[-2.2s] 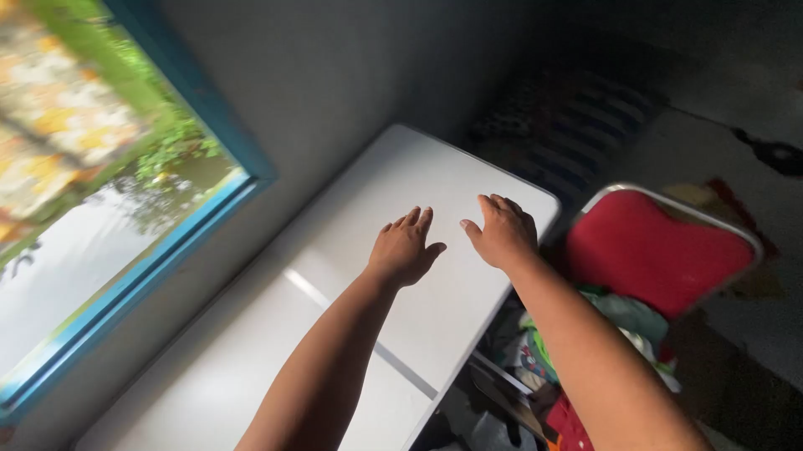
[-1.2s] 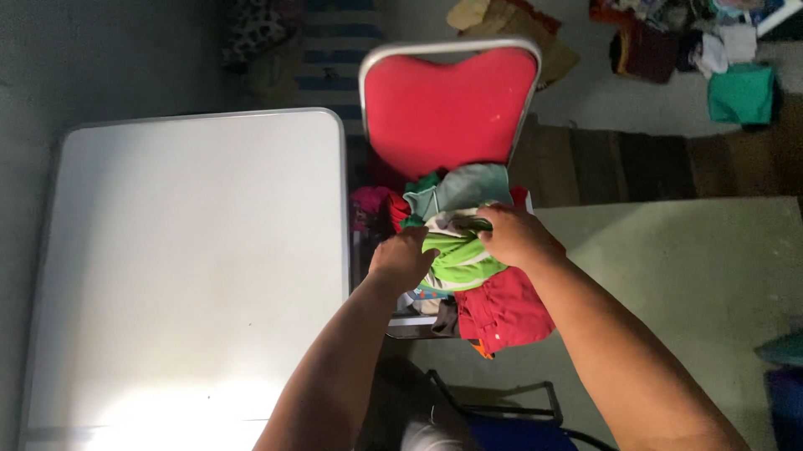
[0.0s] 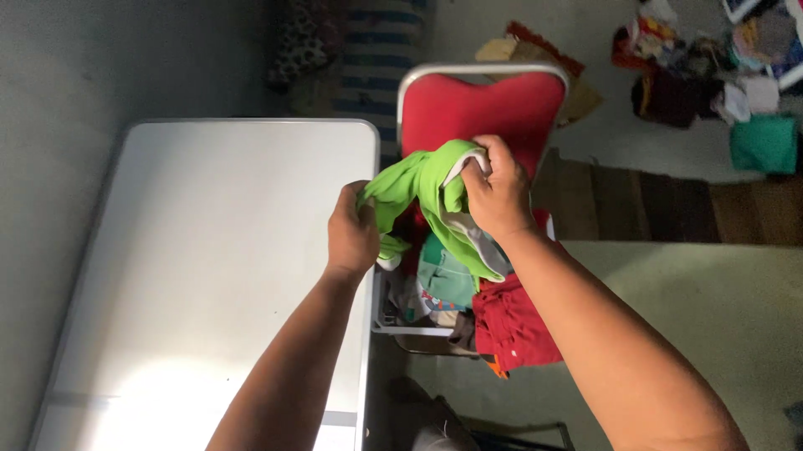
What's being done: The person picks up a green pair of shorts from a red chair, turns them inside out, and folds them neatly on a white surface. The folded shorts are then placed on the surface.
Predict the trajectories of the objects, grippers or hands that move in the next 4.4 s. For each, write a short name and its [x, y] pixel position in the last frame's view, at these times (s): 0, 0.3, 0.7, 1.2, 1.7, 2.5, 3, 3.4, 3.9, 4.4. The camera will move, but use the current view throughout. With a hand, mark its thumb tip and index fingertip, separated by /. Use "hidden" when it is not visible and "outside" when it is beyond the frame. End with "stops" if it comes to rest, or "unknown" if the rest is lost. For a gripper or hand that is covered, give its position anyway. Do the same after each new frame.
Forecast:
green pants with grey side stripes: [433, 194] [289, 234] [108, 282] outside outside outside outside outside outside outside
left hand: [372, 204]/[371, 186] [226, 224]/[233, 226] outside outside outside unknown
right hand: [468, 164]/[467, 149] [333, 160]/[334, 149] [84, 214]/[25, 194] outside outside outside unknown

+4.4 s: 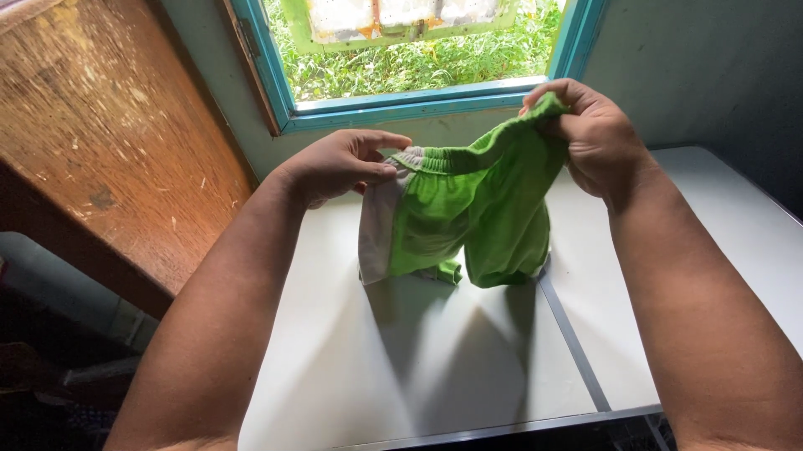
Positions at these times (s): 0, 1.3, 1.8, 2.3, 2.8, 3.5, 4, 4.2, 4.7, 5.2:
green pants with grey side stripes: [462, 210] [435, 282] [437, 277] [429, 273] [451, 264] [452, 174] [427, 270] [434, 264] [417, 274] [426, 255]
left hand: [394, 173]/[409, 144] [411, 231]/[416, 223] [403, 233]/[409, 223] [401, 239]/[406, 225] [436, 254]/[427, 224] [380, 158]/[388, 171] [419, 217]/[422, 219] [407, 250]/[406, 235] [419, 248]/[412, 231] [388, 230]/[393, 216]
right hand: [544, 109]/[532, 104] [418, 243]/[441, 219] [438, 265]/[438, 243] [438, 273]/[439, 247] [443, 223]/[442, 217] [507, 115]/[526, 105] [438, 245]/[421, 233] [457, 223]/[432, 212] [432, 247]/[426, 239] [447, 224]/[446, 210]

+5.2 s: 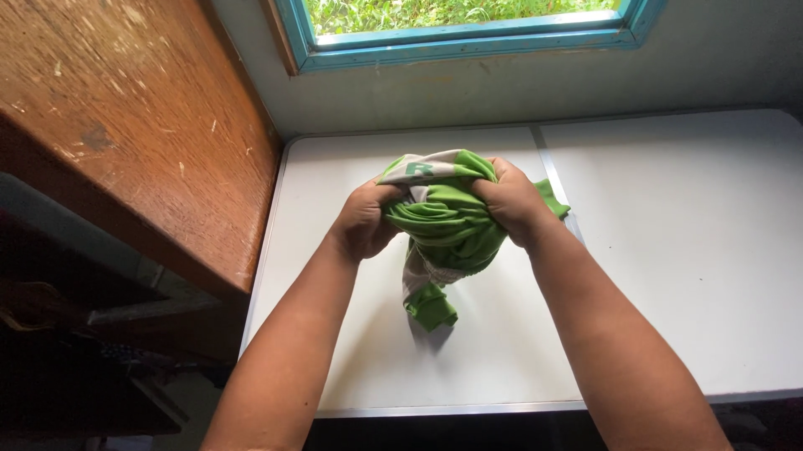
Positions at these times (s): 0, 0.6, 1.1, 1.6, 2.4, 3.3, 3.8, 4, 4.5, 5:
green pants with grey side stripes: [445, 219] [434, 214] [459, 233] [452, 237] [445, 236] [433, 204] [437, 228] [434, 229] [437, 219] [426, 231]
left hand: [405, 190]/[411, 173] [402, 202]/[389, 191] [435, 214]/[435, 208] [420, 174]/[419, 172] [411, 174]/[420, 171] [360, 166]/[365, 163] [425, 205]/[431, 196] [409, 187]/[415, 184] [423, 216]/[430, 203] [385, 172]/[420, 181]
right hand: [472, 185]/[471, 170] [493, 165]/[488, 159] [495, 167]/[491, 166] [483, 198]/[466, 189] [449, 196]/[454, 192] [533, 103]/[524, 117] [467, 175]/[468, 184] [454, 216]/[452, 208] [485, 180]/[481, 181] [449, 197]/[449, 192]

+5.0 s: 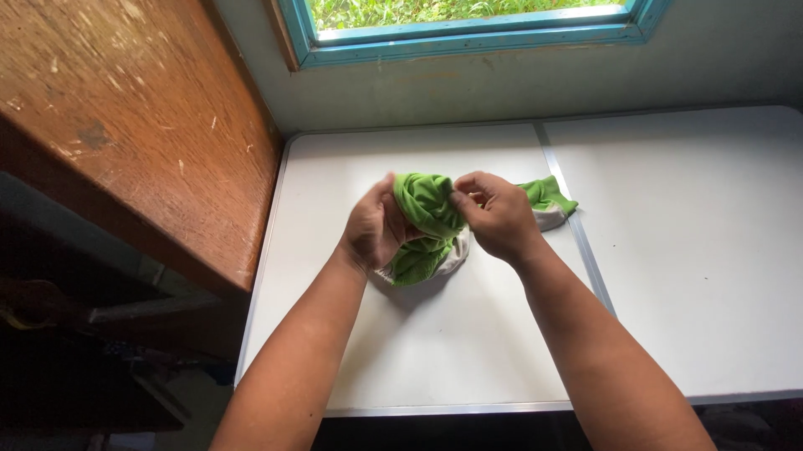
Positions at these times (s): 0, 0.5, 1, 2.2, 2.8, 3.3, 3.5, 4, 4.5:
green pants with grey side stripes: [429, 228] [445, 194] [435, 225] [429, 223] [433, 223] [428, 222] [451, 196] [488, 212] [465, 238]
left hand: [389, 168]/[424, 178] [355, 229]/[374, 216] [451, 191]/[441, 178] [410, 184]/[420, 176] [433, 181]/[427, 175] [458, 191]/[438, 160] [432, 247]/[431, 238] [313, 198]/[330, 196] [393, 165]/[393, 148]
right hand: [453, 195]/[454, 189] [575, 104]/[566, 106] [457, 178]/[456, 177] [447, 188]/[445, 191] [473, 179]/[466, 187] [431, 165]/[432, 156] [562, 104]/[546, 94] outside/[779, 166] [546, 184]/[551, 162]

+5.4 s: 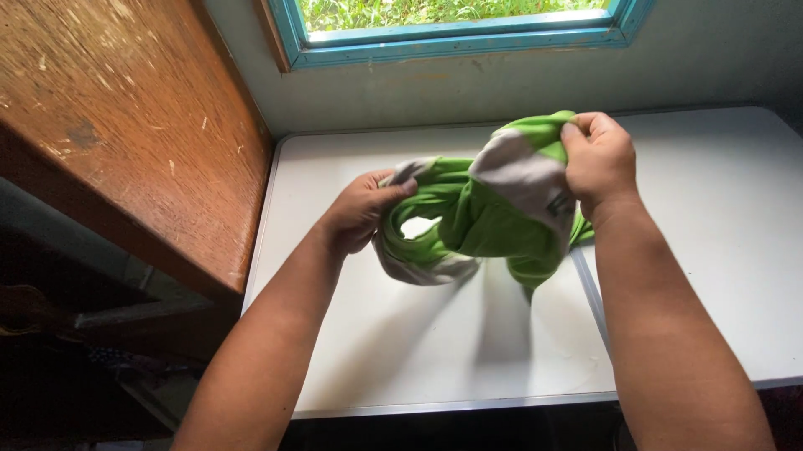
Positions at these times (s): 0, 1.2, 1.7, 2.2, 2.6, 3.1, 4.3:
green pants with grey side stripes: [483, 215] [477, 242] [453, 227] [464, 245] [439, 257] [455, 243] [459, 244]
left hand: [421, 187]/[421, 184] [449, 224]/[452, 222] [342, 169]/[340, 175] [419, 221]/[431, 216] [433, 162]/[440, 172] [450, 227]/[437, 199] [452, 219]/[446, 220]
right hand: [568, 129]/[564, 126] [489, 167]/[489, 159] [508, 185]/[501, 180] [483, 188]/[482, 181] [444, 223]/[459, 216] [470, 204]/[466, 188] [443, 205]/[458, 196]

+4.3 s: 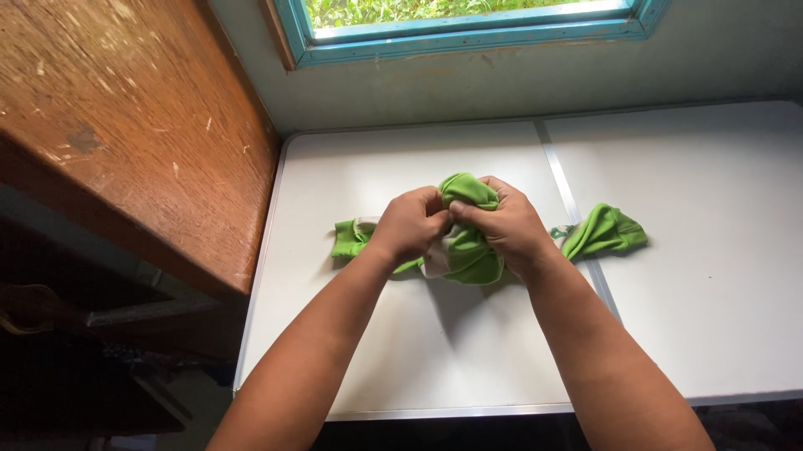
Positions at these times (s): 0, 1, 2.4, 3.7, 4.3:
green pants with grey side stripes: [462, 244] [451, 228] [443, 224] [433, 241] [449, 192]
left hand: [455, 218]/[448, 220] [468, 195]/[443, 174] [387, 179]/[391, 201] [397, 155]/[402, 164] [380, 224]/[395, 200]
right hand: [445, 206]/[460, 196] [448, 194]/[449, 193] [486, 189]/[485, 173] [444, 197]/[442, 198] [566, 93]/[566, 96]

